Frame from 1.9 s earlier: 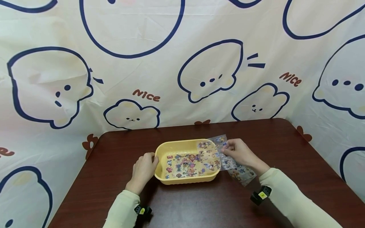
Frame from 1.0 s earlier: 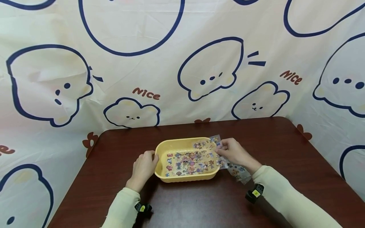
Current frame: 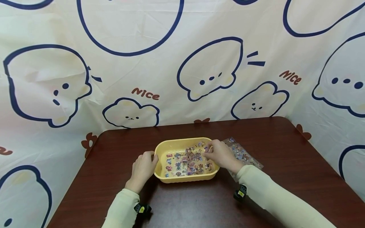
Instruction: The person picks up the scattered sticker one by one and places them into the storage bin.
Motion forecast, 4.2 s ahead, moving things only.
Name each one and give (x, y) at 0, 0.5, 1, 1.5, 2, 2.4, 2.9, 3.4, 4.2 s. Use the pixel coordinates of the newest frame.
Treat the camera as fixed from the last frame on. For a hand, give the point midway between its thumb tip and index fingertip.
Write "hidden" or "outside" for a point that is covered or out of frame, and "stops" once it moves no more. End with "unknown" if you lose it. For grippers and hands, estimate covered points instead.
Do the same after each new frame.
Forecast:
clear cartoon sticker sheet: (197, 158) (196, 159) (195, 160) (194, 162) (193, 162) stops

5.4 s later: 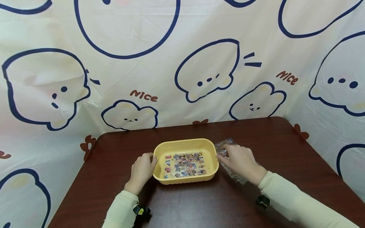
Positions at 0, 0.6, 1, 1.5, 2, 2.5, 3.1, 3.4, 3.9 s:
right hand: (216, 153) (220, 153) (224, 153) (227, 154) (233, 157) (238, 160) stops

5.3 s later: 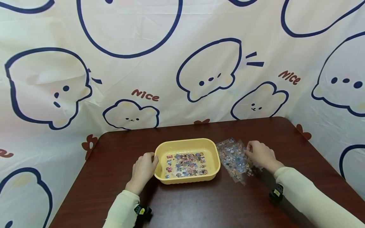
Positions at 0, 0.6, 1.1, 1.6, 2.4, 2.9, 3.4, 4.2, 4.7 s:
clear cartoon sticker sheet: (239, 159) (238, 157) (238, 155) (237, 153) (237, 149) (237, 146) (235, 146) (226, 150) (218, 151)
right hand: (243, 152) (242, 149) (242, 147) (243, 145) (245, 141) (246, 140) (243, 140) (233, 146) (224, 147)

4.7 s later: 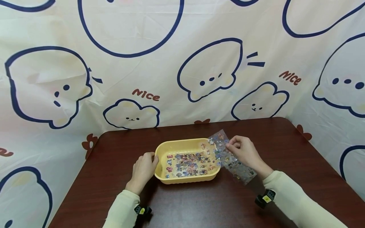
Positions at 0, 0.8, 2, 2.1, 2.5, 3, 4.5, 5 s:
clear cartoon sticker sheet: (218, 151) (209, 154) (199, 160) (198, 160) (198, 161) (197, 162) (192, 164) (192, 164)
right hand: (224, 147) (215, 148) (202, 153) (201, 153) (202, 151) (202, 151) (211, 149) (219, 148)

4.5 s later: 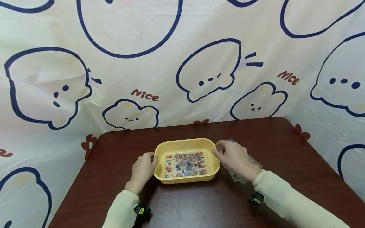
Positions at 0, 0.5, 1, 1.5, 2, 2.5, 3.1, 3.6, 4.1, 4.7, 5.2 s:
right hand: (210, 149) (218, 147) (226, 149) (230, 149) (235, 152) (239, 155) (242, 162) (244, 161) (244, 159) (243, 156) (245, 154)

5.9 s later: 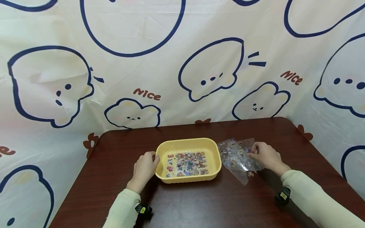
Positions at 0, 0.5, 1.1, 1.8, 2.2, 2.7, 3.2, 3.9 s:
clear cartoon sticker sheet: (244, 160) (243, 160) (244, 158) (244, 155) (242, 153) (239, 149) (237, 148) (236, 144)
right hand: (246, 155) (245, 154) (246, 152) (247, 149) (247, 147) (244, 146) (242, 146) (241, 142)

